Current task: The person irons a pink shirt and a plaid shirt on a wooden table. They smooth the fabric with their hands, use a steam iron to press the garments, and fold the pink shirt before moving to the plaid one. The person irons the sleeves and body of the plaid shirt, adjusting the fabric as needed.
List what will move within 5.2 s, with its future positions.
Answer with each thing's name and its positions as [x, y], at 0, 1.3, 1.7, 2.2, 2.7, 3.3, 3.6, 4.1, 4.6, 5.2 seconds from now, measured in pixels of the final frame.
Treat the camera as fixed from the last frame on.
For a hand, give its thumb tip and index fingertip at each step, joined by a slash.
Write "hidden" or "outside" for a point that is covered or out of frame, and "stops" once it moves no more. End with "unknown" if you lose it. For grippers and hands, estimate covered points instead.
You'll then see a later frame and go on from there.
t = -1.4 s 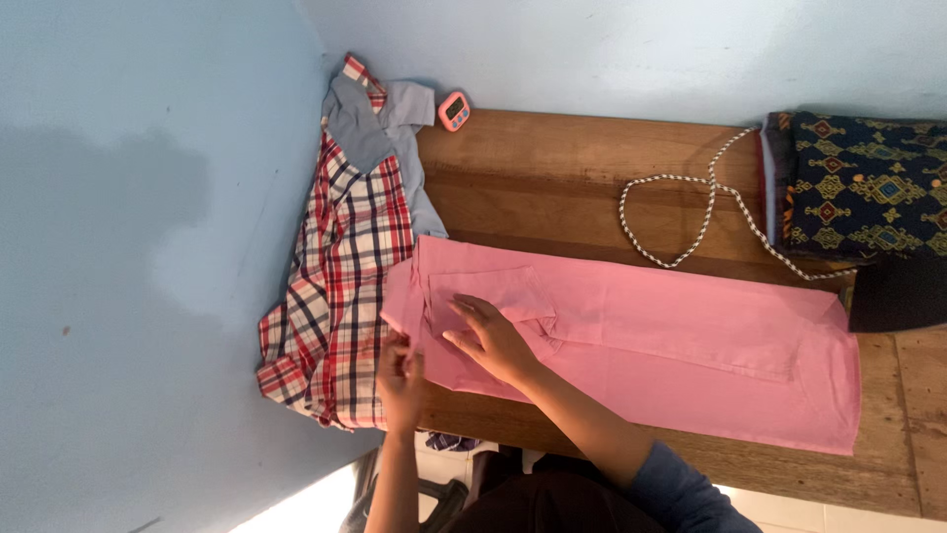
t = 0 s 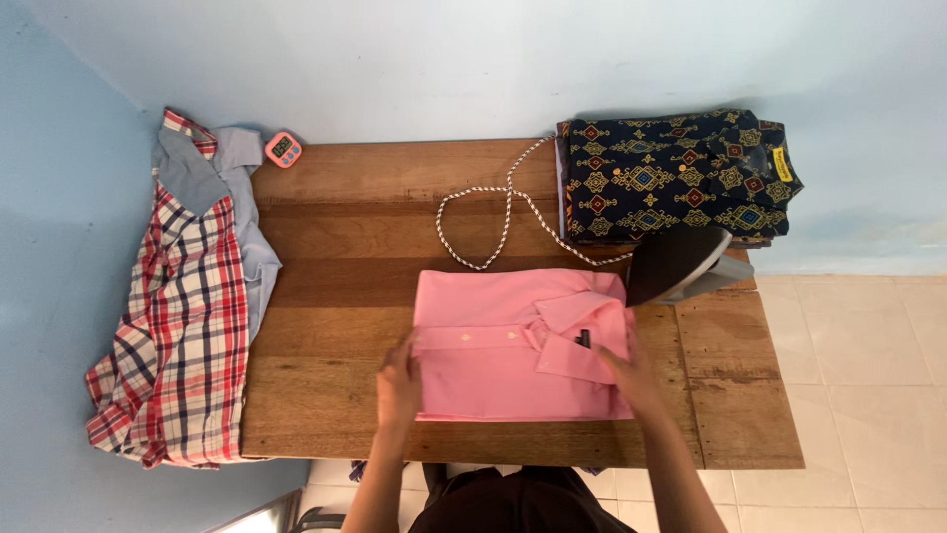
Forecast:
pink collared shirt: [521, 345] [457, 347] [460, 348] [455, 345] [449, 341] [458, 327] [460, 317] [456, 313] [455, 315] [447, 318]
left hand: [414, 355]/[415, 327] [358, 406]/[362, 377] [359, 298]/[357, 279] [376, 277]/[361, 273] [403, 299]/[391, 263] [406, 286]/[390, 253] [402, 278]/[388, 247] [397, 279]/[384, 246] [473, 301]/[473, 261] [480, 301]/[476, 264]
right hand: [595, 344]/[626, 311] [557, 356]/[574, 317] [528, 281]/[543, 284] [537, 277]/[550, 276] [494, 301]/[505, 266] [490, 282]/[498, 249] [487, 275]/[494, 247] [455, 258]/[456, 224] [632, 316]/[638, 311] [736, 251]/[729, 253]

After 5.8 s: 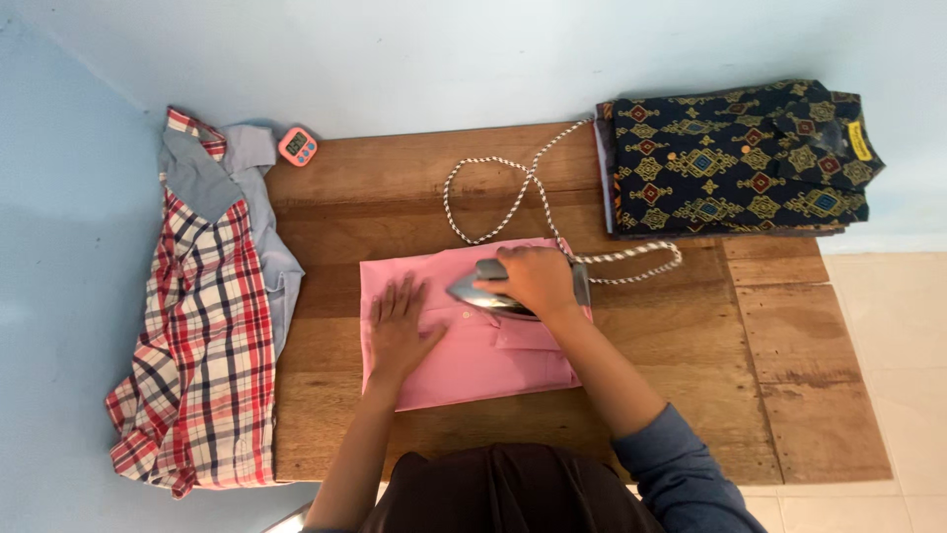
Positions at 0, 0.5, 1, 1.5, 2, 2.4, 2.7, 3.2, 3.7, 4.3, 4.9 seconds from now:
pink collared shirt: [473, 324] [473, 324] [470, 327] [471, 298] [463, 301] stops
gray steam iron with braided cord: [515, 289] [520, 280] [538, 265] [530, 275] [529, 315] [464, 324] [432, 333] [437, 340] [443, 339] [452, 331] [415, 354]
left hand: [448, 323]/[424, 280] [387, 297]/[366, 265] [447, 327]/[438, 288] [453, 299]/[447, 265] [404, 299]/[395, 271] [367, 301]/[360, 274] [360, 299]/[355, 275] [368, 301]/[354, 277] stops
right hand: [474, 283]/[507, 263] [484, 267]/[524, 258] [507, 248]/[556, 249] [508, 271]/[546, 263] [499, 329]/[529, 309] [437, 332]/[470, 307] [390, 345]/[421, 317] [400, 358]/[431, 329] [408, 351]/[439, 325] [410, 337]/[446, 313] [372, 378]/[395, 345]

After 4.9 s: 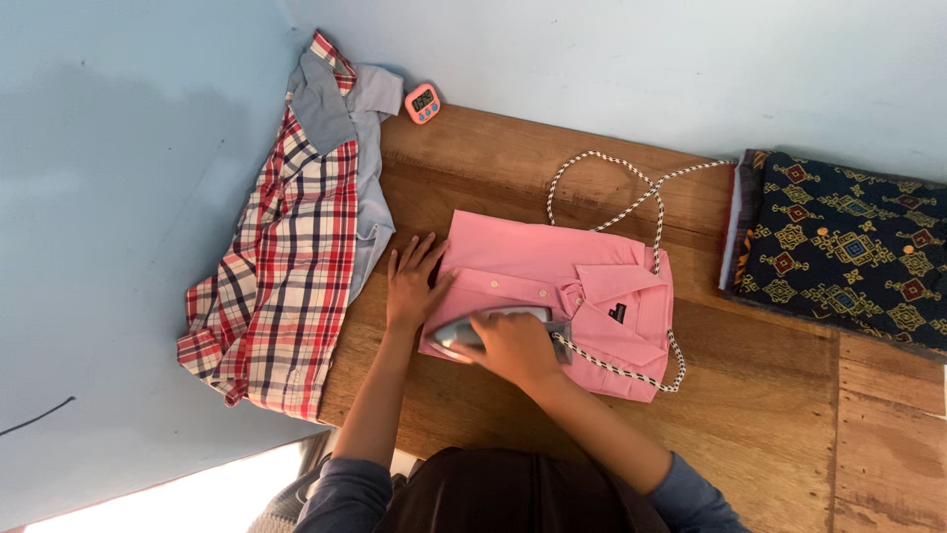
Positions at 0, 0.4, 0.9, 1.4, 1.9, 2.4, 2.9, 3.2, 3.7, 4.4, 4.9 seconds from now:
pink collared shirt: [550, 302] [550, 302] [553, 297] [540, 335] stops
gray steam iron with braided cord: [497, 336] [581, 324] [709, 360] [607, 296] [527, 276] [527, 264] [566, 205] [615, 209] [604, 174] [611, 162] [611, 162]
left hand: [458, 273]/[444, 241] [460, 266]/[446, 236] [526, 288]/[529, 253] [495, 313]/[494, 279] [445, 285]/[427, 252] [441, 289]/[446, 269] [442, 286]/[444, 265] [439, 286]/[446, 263] [439, 285]/[446, 263] [437, 288]/[429, 255] [443, 294]/[431, 275]
right hand: [454, 346]/[481, 321] [551, 318]/[591, 315] [678, 322]/[723, 337] [571, 289]/[600, 267] [488, 277]/[511, 252] [496, 251]/[521, 231] [576, 199]/[605, 183] [628, 218]/[650, 213] [617, 178]/[630, 176] [618, 254]/[663, 226] [619, 365]/[666, 359]

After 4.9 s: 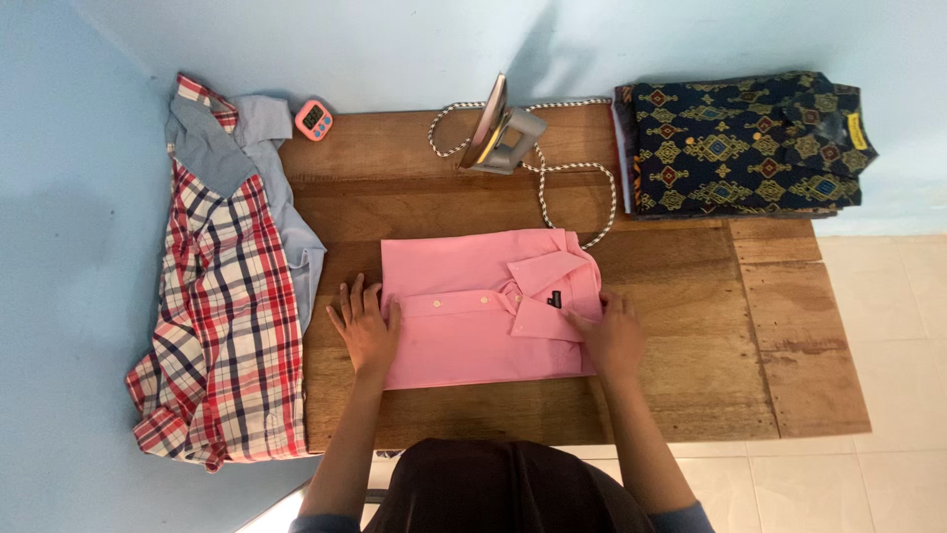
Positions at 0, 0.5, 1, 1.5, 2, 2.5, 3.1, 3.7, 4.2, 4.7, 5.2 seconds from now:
pink collared shirt: [491, 309] [502, 313] [532, 325] [679, 301] [718, 175] [680, 176] [744, 112] stops
red and white plaid shirt: [222, 293] [222, 293] [222, 293] [222, 293] [222, 293] [222, 293] [222, 293] [222, 293] [343, 239] [279, 296] [277, 258]
left hand: [393, 300]/[377, 286] [410, 311]/[393, 303] [448, 320]/[443, 306] [631, 283]/[624, 252] [689, 149]/[671, 118] [651, 136]/[634, 100] [614, 276]/[588, 247] [465, 341]/[455, 327] [379, 369]/[364, 366] [338, 375]/[346, 370] [231, 395]/[224, 397]
right hand: [567, 312]/[606, 294] [577, 316]/[600, 307] [619, 321]/[631, 295] [816, 286]/[833, 253] [935, 144]/outside [872, 137]/[886, 115] [805, 249]/[800, 242] [656, 294]/[649, 289] [484, 326]/[478, 323] [365, 322]/[356, 312] [486, 252]/[484, 237]

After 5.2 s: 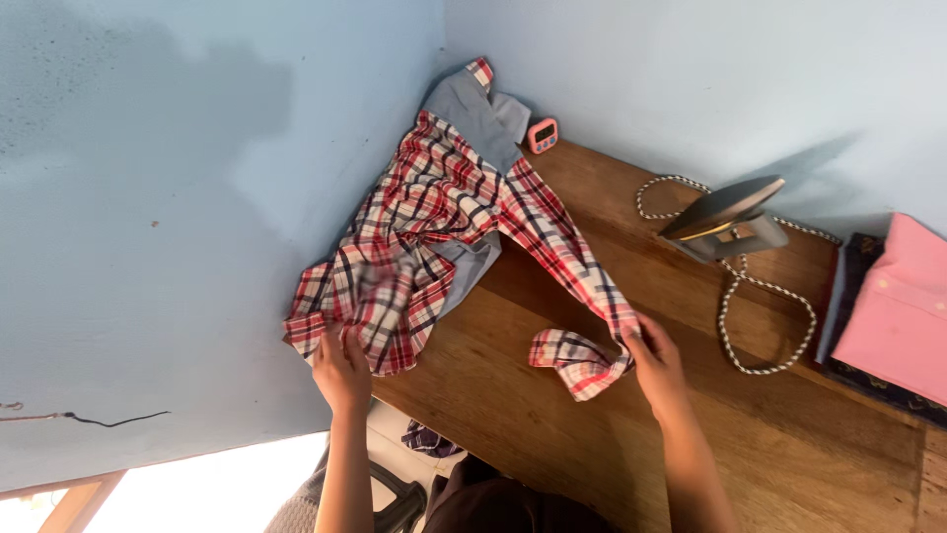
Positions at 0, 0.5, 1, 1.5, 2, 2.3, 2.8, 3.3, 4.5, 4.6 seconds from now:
red and white plaid shirt: [429, 230] [536, 307] [515, 332] [566, 323] [617, 335] [613, 332] [628, 352] [664, 398] [690, 330] [680, 322]
left hand: [352, 330]/[344, 327] [618, 463]/[630, 450] [350, 370]/[313, 365] [300, 385]/[288, 382] [513, 366]/[518, 343] [494, 340]/[503, 297] [507, 319]/[520, 302] [509, 279]/[513, 285] [553, 256]/[541, 220] [517, 308]/[502, 275]
right hand: [626, 329]/[626, 313] [607, 402]/[616, 348] [664, 407]/[670, 382] [660, 417]/[655, 396] [610, 438]/[624, 395] [654, 438]/[655, 420] [686, 455]/[709, 419] [855, 456]/[856, 442] [809, 378]/[845, 361] [715, 412]/[709, 406]

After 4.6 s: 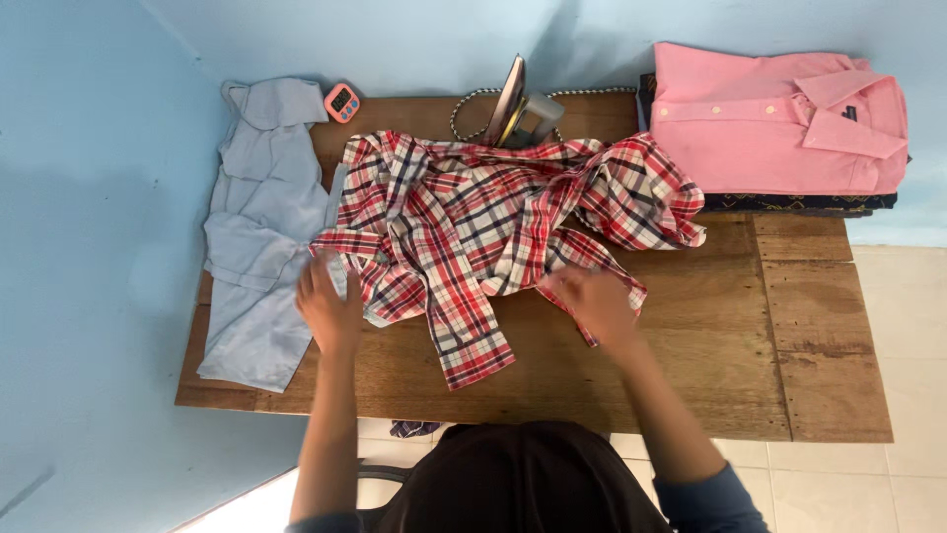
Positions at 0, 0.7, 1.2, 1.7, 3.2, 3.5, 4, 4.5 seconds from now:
red and white plaid shirt: [488, 219] [484, 221] [479, 221] [469, 220] [466, 235] [435, 224] [435, 216] [431, 226]
left hand: [356, 273]/[325, 250] [375, 313]/[369, 291] [412, 322]/[385, 294] [302, 254]/[299, 255] [441, 274]/[428, 239] [388, 244]/[375, 219] [427, 206]/[423, 188] [464, 207]/[455, 185]
right hand: [542, 282]/[547, 279] [444, 337]/[443, 308] [541, 279]/[559, 249] [654, 337]/[656, 317] [720, 297]/[733, 284] [692, 276]/[705, 262] [596, 152]/[608, 127] [524, 113]/[531, 111]

